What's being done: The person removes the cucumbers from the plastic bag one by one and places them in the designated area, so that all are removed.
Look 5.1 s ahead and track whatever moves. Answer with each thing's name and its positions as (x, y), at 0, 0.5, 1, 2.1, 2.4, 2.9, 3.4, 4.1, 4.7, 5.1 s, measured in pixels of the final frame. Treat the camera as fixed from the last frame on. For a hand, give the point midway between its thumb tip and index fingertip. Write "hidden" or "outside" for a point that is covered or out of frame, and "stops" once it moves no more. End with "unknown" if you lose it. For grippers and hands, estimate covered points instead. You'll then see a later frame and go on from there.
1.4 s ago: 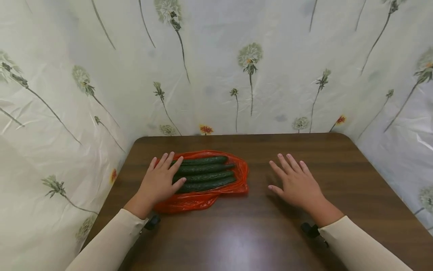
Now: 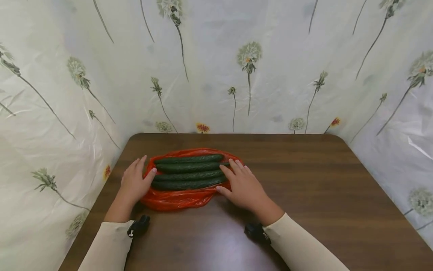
dark green cucumber: (190, 185) (190, 185) (190, 185) (190, 185) (190, 185) (188, 182) (189, 182) (190, 180) (190, 177) (194, 175)
left hand: (162, 161) (158, 164) (158, 169) (159, 171) (160, 171) (161, 174) stops
right hand: (227, 175) (214, 174) (202, 172) (196, 185) (196, 184) (196, 184) (197, 184) (198, 182) (199, 182) (203, 179)

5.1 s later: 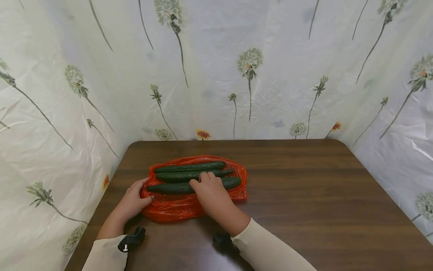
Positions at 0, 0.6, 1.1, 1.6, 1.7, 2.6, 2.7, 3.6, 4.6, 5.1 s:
dark green cucumber: (198, 187) (208, 186) (215, 185) (225, 182) (226, 182) (250, 176) (252, 176) (276, 175) (282, 177) (284, 178)
right hand: (205, 187) (214, 185) (221, 184) (230, 183) (231, 182) (251, 176) (254, 176) (275, 173) (282, 175) (284, 175)

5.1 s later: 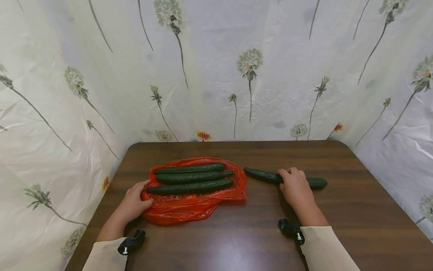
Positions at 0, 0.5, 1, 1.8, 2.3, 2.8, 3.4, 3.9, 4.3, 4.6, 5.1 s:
right hand: (285, 176) (282, 176) (268, 174) (250, 179) (236, 177) (225, 177) (212, 179) (204, 181) (199, 182) (198, 183) (193, 186)

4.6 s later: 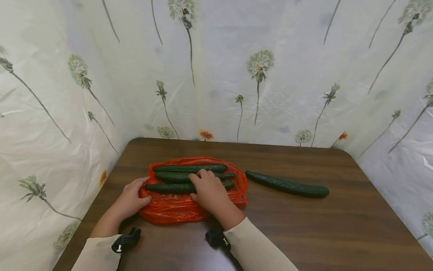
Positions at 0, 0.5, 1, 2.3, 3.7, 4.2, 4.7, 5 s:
dark green cucumber: (189, 188) (189, 188) (189, 188) (190, 188) (202, 186) (214, 185) (220, 183) (228, 182)
right hand: (199, 184) (194, 186) (192, 187) (195, 184) (207, 184) (217, 183) (227, 181) (233, 181)

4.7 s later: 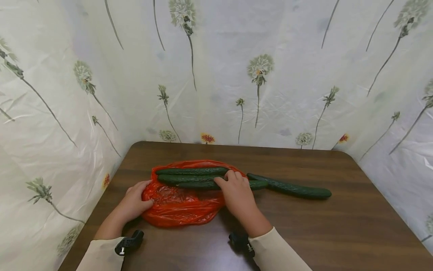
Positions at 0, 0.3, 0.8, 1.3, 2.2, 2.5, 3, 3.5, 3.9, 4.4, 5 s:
dark green cucumber: (222, 185) (230, 185) (240, 186) (251, 187) (266, 189) (272, 189) (279, 192) (288, 195) (294, 197) stops
right hand: (228, 183) (234, 183) (243, 184) (252, 185) (266, 186) (271, 187) (278, 190) (285, 191) (290, 192) (293, 192) (294, 193)

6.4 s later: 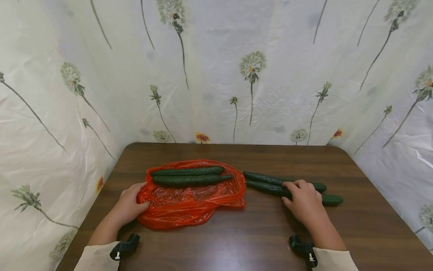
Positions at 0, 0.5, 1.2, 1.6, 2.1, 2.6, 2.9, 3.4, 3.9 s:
right hand: (288, 189) (281, 190) (270, 189) (261, 188) (254, 188) (244, 186) (239, 186) (233, 187) (226, 186)

